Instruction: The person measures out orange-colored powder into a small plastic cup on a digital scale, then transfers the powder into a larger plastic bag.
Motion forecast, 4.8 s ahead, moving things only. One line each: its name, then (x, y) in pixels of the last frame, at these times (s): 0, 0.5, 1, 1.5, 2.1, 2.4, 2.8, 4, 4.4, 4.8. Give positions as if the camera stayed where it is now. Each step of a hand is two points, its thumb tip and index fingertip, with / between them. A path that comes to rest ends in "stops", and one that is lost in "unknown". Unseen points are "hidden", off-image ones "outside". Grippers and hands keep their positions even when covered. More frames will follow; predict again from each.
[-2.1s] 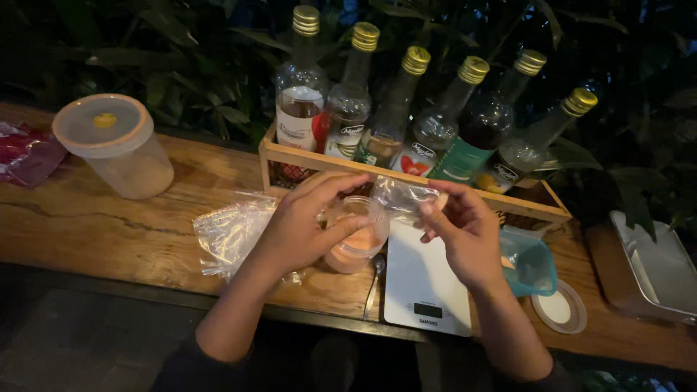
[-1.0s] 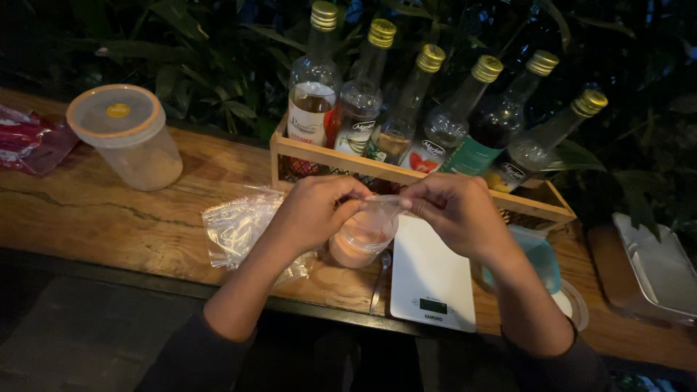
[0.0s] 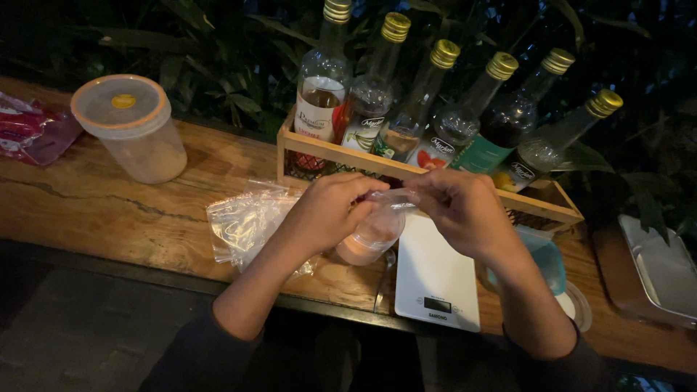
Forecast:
small clear zip bag: (387, 209) (393, 210) (390, 206) (286, 228) (278, 223) (281, 223) (282, 219) (291, 234) (291, 234) hidden
left hand: (377, 205)/(385, 187) (367, 198)/(388, 186) (379, 223)/(362, 185) (271, 210)/(273, 191) (279, 252)/(277, 214) (280, 252)/(278, 213) (276, 248)/(276, 210) (388, 360)/(425, 345) (481, 384)/(481, 301) (529, 261)/(531, 240)
right hand: (411, 200)/(404, 191) (415, 207)/(411, 199) (419, 219)/(424, 215) (307, 242)/(309, 241) (287, 239)/(289, 224) (285, 240)/(290, 225) (285, 239)/(290, 223) (366, 363)/(380, 318) (468, 372)/(483, 313) (545, 250)/(541, 229)

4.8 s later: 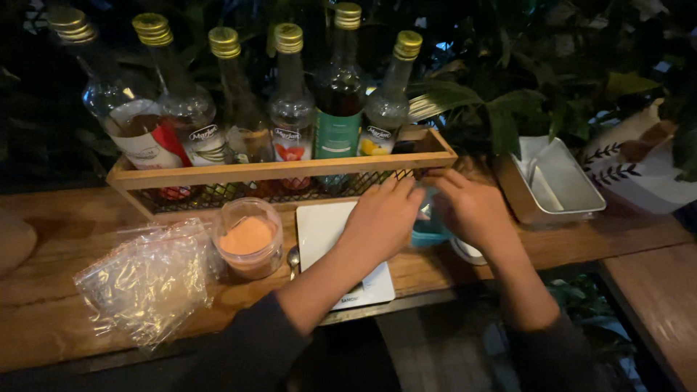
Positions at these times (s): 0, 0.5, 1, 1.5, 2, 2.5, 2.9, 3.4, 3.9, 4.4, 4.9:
small clear zip bag with orange powder: (426, 209) (424, 205) (426, 205) (436, 199) (389, 203) (363, 253) (342, 253) (347, 249) (336, 247) stops
left hand: (419, 217)/(417, 196) (407, 210)/(408, 182) (415, 207)/(407, 183) (420, 189)/(416, 187) (364, 203)/(366, 200) (342, 253)/(342, 249) (320, 239)/(322, 245) (329, 226)/(330, 226) (344, 289)/(332, 271) (324, 294)/(320, 278) (315, 285)/(306, 276)
right hand: (435, 200)/(426, 182) (431, 188)/(435, 187) (430, 195)/(438, 201) (450, 192)/(450, 185) (411, 193)/(410, 192) (394, 252)/(388, 242) (365, 236)/(361, 233) (356, 234)/(356, 215) (402, 234)/(398, 220) (378, 259)/(376, 250) (380, 252)/(376, 243)

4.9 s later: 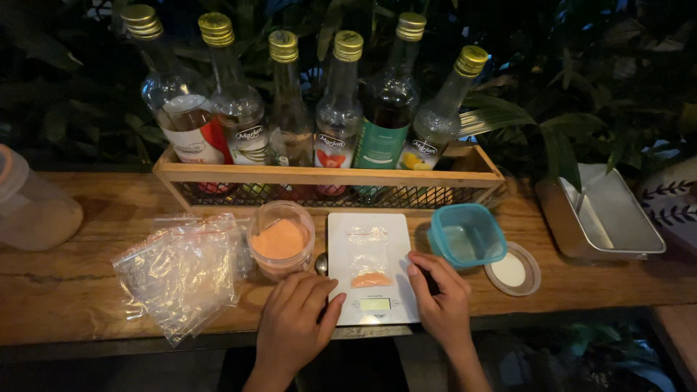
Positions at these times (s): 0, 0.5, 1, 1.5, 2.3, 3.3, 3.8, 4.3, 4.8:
small clear zip bag with orange powder: (369, 258) (369, 258) (369, 258) (380, 254) (388, 257) (363, 277) (360, 266) (366, 290) (365, 277)
left hand: (343, 295)/(335, 285) (345, 297)/(336, 287) (345, 298)/(338, 286) (367, 254)/(375, 228) (381, 253)/(382, 255) (358, 280)/(351, 292) (362, 287)/(353, 296) (376, 298)/(372, 251) (369, 288)/(367, 254)
right hand: (412, 269)/(409, 258) (408, 271)/(406, 261) (407, 273)/(407, 262) (384, 252)/(382, 230) (401, 247)/(401, 253) (372, 279)/(372, 278) (380, 271)/(375, 263) (372, 274)/(370, 270) (380, 276)/(375, 258)

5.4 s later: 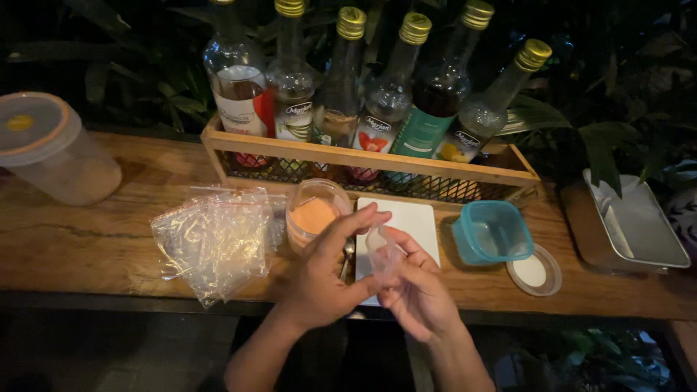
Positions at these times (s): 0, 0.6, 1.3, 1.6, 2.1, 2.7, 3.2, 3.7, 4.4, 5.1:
small clear zip bag with orange powder: (382, 255) (365, 229) (351, 219) (358, 210) (338, 199) (316, 210) (320, 206) (318, 211) (314, 211) (319, 215)
left hand: (389, 272)/(375, 211) (363, 257)/(357, 180) (362, 251)/(348, 174) (335, 246)/(317, 167) (307, 218)/(305, 185) (309, 210)/(317, 196) (309, 204)/(312, 198) (311, 204)/(316, 198) (306, 202)/(311, 192) (313, 209)/(314, 203)
right hand: (392, 263)/(383, 234) (385, 229)/(379, 209) (373, 218)/(369, 202) (389, 202)/(388, 191) (370, 184)/(372, 166) (330, 200)/(320, 183) (347, 189)/(347, 186) (329, 201)/(330, 199) (337, 197)/(334, 193) (338, 203)/(337, 197)

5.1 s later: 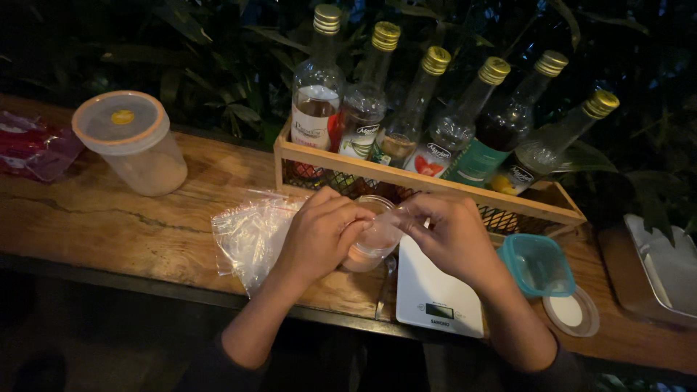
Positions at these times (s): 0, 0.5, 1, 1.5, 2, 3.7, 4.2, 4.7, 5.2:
small clear zip bag with orange powder: (380, 230) (384, 227) (395, 213) (285, 240) (275, 230) (289, 240) (289, 240) (289, 240) (285, 233)
left hand: (370, 223)/(370, 218) (369, 220)/(370, 215) (366, 232)/(351, 199) (264, 229)/(265, 226) (269, 249)/(266, 214) (362, 377)/(354, 355) (366, 317)/(406, 293) (302, 268)/(303, 257) (287, 236)/(248, 204)
right hand: (395, 221)/(394, 215) (406, 221)/(405, 215) (413, 236)/(422, 231) (306, 256)/(312, 257) (275, 255)/(280, 230) (405, 340)/(340, 270) (429, 391)/(419, 363) (376, 323)/(366, 309) (285, 278)/(286, 262)

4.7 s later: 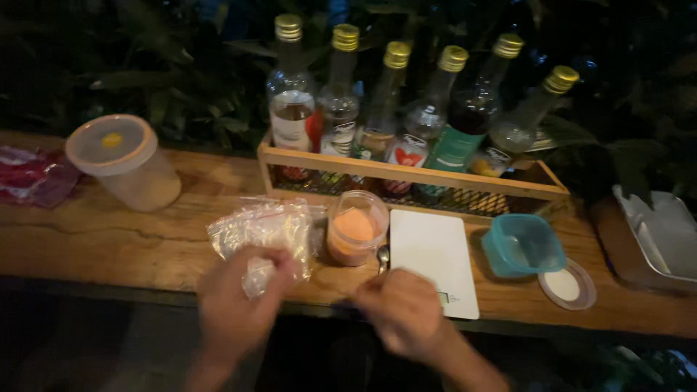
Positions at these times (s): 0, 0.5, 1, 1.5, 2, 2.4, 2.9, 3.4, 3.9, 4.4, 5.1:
small clear zip bag with orange powder: (272, 234) (275, 234) (274, 240) (274, 247) (289, 252) (295, 254) (292, 250) (303, 251) (291, 257) (287, 250) (297, 234)
left hand: (285, 262)/(285, 251) (280, 238)/(240, 211) (261, 225)/(265, 219) (277, 255)/(276, 263) (305, 267)/(300, 226) (308, 271)/(306, 230) (302, 252)/(298, 221) (305, 260)/(310, 221) (311, 253)/(311, 221) (309, 248)/(307, 222) (328, 244)/(308, 209)
right hand: (361, 309)/(351, 295) (277, 276)/(278, 261) (288, 264)/(285, 250) (297, 255)/(297, 246) (315, 250)/(310, 249) (318, 254)/(327, 246) (301, 261)/(308, 260) (301, 265)/(313, 264) (295, 280)/(295, 256) (300, 275)/(299, 251) (351, 202)/(347, 194)

